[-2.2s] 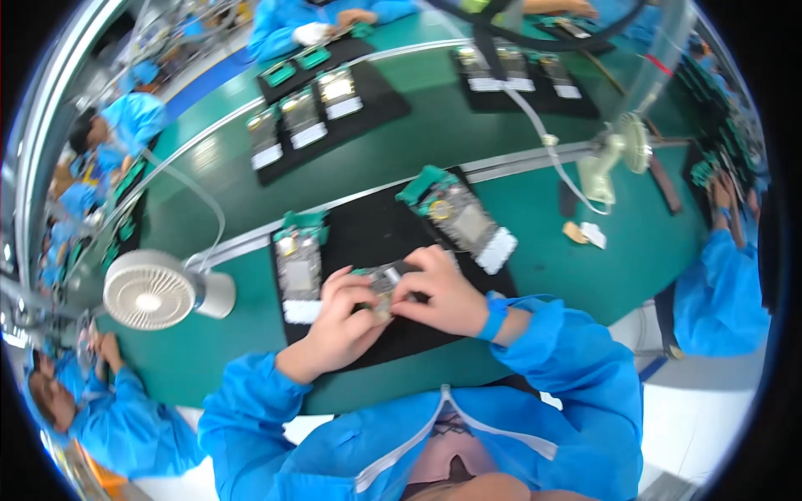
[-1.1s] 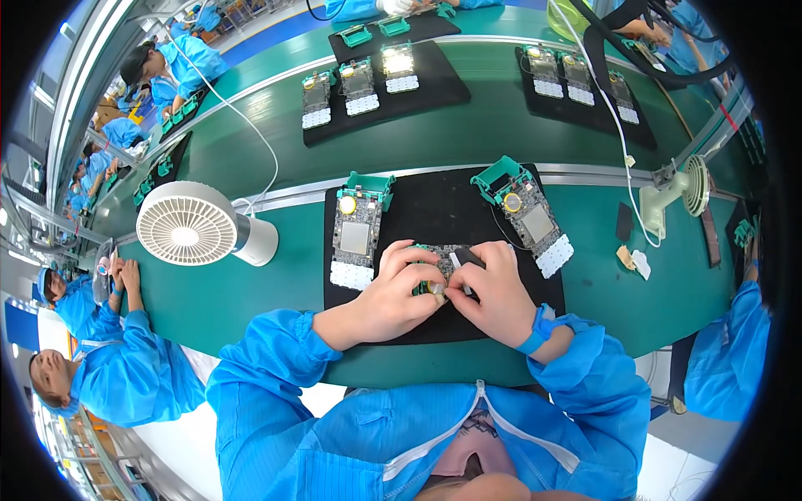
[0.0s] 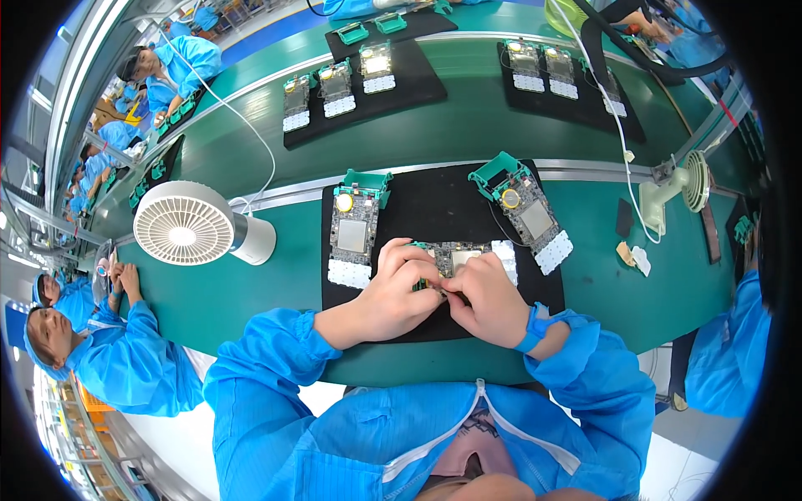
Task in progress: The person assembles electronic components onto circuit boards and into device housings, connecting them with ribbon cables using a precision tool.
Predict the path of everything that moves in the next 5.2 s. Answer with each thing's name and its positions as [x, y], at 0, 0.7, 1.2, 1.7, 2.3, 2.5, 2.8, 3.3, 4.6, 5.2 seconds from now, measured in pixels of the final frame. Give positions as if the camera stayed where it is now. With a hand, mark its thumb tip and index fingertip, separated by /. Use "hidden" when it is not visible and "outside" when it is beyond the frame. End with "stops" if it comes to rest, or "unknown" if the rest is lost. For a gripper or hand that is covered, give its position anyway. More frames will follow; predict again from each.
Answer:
circuit board with green housing and white keypad: [452, 262] [451, 266] [456, 267] [458, 262] [447, 267] [464, 244] [464, 247] [456, 248] [448, 243] [450, 240]
small black precision tool with white tip: hidden [481, 275] [472, 288] [472, 283] hidden hidden hidden [468, 255] hidden hidden
left hand: [434, 303]/[429, 302] [435, 301]/[429, 298] [438, 303]/[443, 294] [434, 302]/[449, 292] [422, 301]/[453, 233] [424, 254]/[483, 211] [428, 284]/[430, 252] [453, 271]/[459, 251] [425, 265]/[432, 243] [428, 263]/[435, 245]
right hand: [451, 301]/[446, 292] [470, 287]/[470, 272] [471, 297]/[466, 283] [468, 292]/[467, 277] [503, 245]/[499, 220] [533, 228]/[528, 201] [503, 259]/[498, 239] [463, 261]/[463, 243] [445, 284]/[447, 267] [445, 290]/[440, 276]

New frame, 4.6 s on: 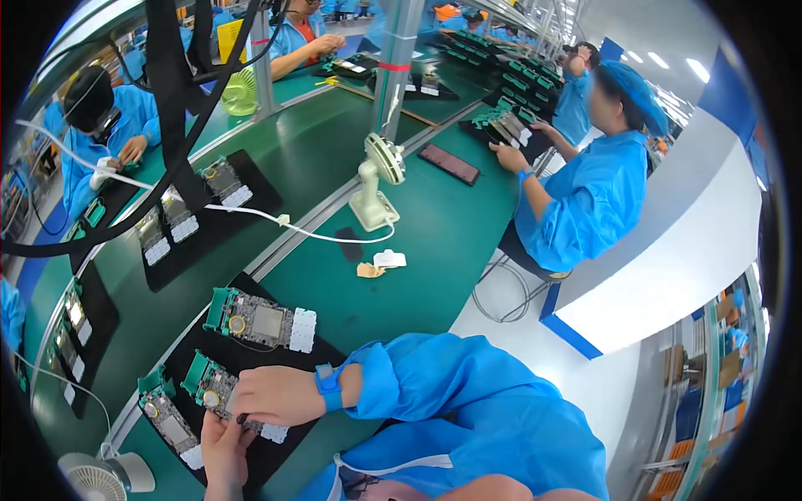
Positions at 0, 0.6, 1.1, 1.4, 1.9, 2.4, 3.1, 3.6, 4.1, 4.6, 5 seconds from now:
left hand: [235, 419]/[227, 398] [234, 416]/[228, 398] [236, 414]/[230, 396] [236, 414]/[229, 394] [238, 414]/[230, 394] [236, 412]/[232, 396] [238, 414]/[231, 393] [238, 413]/[232, 393] [239, 416]/[230, 392] [254, 412]/[243, 383] [256, 409]/[248, 385]

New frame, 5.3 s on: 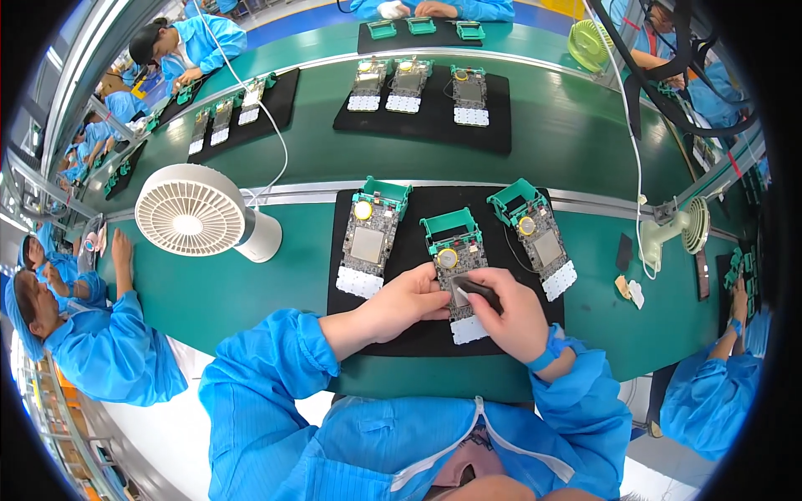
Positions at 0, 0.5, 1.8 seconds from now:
small black precision tool with white tip: [476, 291] [465, 306] [462, 310]
right hand: [474, 300]/[474, 281] [478, 328]/[467, 319] [472, 333]/[464, 322]

